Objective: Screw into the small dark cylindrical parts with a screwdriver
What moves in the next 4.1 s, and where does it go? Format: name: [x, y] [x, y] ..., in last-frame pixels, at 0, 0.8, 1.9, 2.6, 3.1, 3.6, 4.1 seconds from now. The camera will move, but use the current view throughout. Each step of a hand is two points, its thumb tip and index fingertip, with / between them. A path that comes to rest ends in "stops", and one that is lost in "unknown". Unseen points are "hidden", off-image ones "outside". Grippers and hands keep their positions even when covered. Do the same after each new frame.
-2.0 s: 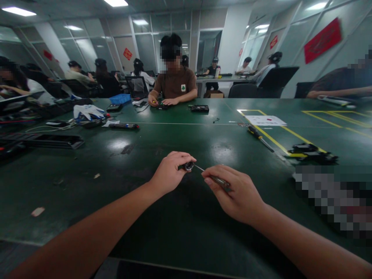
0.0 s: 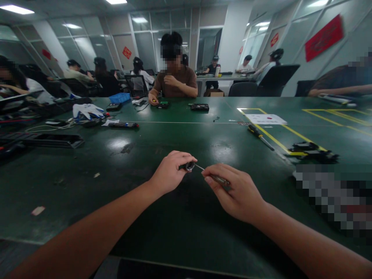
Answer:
small clear-handled screwdriver: [212, 175] [211, 181] [212, 177] [211, 178] [242, 159] [294, 157] [236, 159]
right hand: [209, 178]/[202, 177] [207, 184]/[199, 180] [209, 180]/[203, 178] [208, 180]/[201, 178] [231, 155]/[230, 162] [273, 146]/[292, 156] [228, 154]/[223, 157]

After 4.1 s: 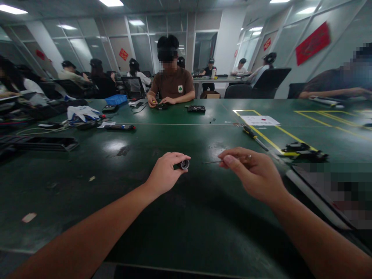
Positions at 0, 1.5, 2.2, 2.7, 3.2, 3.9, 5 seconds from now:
small clear-handled screwdriver: [230, 160] [209, 180] [209, 180] [209, 177] [210, 174] [214, 168] [210, 172]
right hand: [223, 156]/[218, 158] [204, 183]/[198, 181] [205, 183]/[198, 181] [205, 180]/[200, 178] [205, 176]/[202, 172] [209, 170]/[204, 167] [207, 176]/[200, 170]

